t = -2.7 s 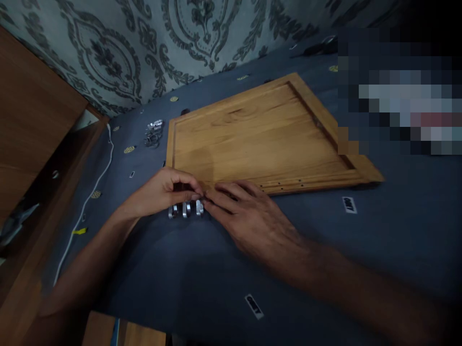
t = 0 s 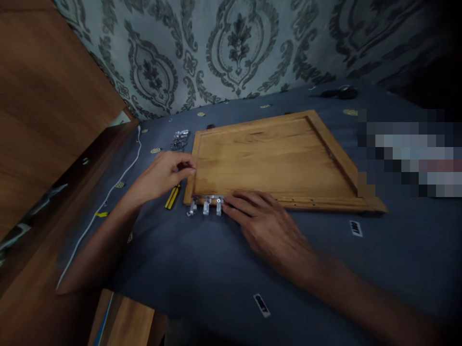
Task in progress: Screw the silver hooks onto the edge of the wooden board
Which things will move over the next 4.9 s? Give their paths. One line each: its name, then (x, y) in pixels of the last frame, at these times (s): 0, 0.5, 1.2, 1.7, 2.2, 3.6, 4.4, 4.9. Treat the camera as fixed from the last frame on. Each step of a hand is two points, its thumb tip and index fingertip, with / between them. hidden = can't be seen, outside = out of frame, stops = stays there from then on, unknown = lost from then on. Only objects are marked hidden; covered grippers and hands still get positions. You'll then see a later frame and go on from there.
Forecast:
yellow and black screwdriver: (173, 196) (173, 196) (144, 174) (194, 164) (194, 170) (197, 172) (206, 173) (209, 170)
left hand: (195, 173)/(193, 177) (165, 194)/(178, 192) (151, 179)/(147, 166) (199, 164)/(193, 136) (198, 172)/(194, 144) (200, 177)/(199, 147) (212, 173)/(217, 150) (217, 169)/(220, 147)

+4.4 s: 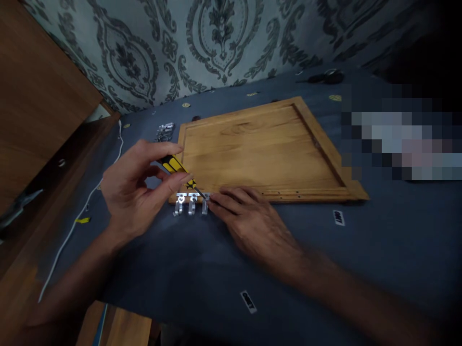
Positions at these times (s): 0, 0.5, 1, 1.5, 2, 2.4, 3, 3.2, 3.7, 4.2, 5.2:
left hand: (189, 172)/(188, 146) (193, 167)/(191, 142) (190, 173)/(179, 149) (194, 161)/(198, 145) (188, 162)/(186, 146) (183, 158)/(184, 139) (183, 157)/(185, 145) (185, 157)/(184, 148) (183, 154)/(186, 147) (186, 162)/(186, 145) (186, 159)/(190, 144)

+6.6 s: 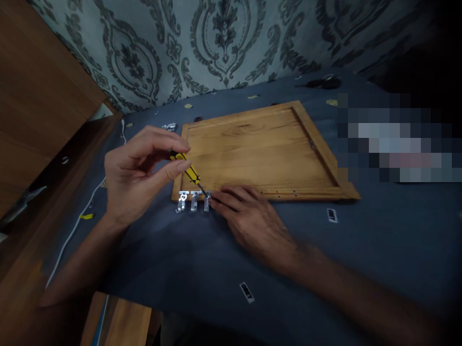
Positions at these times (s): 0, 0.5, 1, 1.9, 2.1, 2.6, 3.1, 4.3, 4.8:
left hand: (191, 161)/(192, 151) (193, 160)/(191, 154) (191, 158)/(192, 147) (192, 159)/(189, 146) (192, 161)/(190, 141) (194, 165)/(194, 146) (198, 163)/(195, 149) (197, 165)/(197, 154) (193, 165)/(198, 152)

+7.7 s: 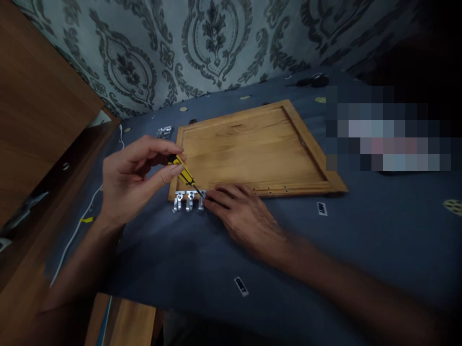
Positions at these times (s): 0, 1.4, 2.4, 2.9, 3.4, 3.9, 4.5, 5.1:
left hand: (185, 166)/(186, 149) (175, 167)/(179, 149) (179, 172)/(184, 158) (177, 168)/(182, 154) (175, 167)/(183, 153) (184, 166)/(191, 155) (181, 169)/(189, 156) (185, 169)/(190, 160)

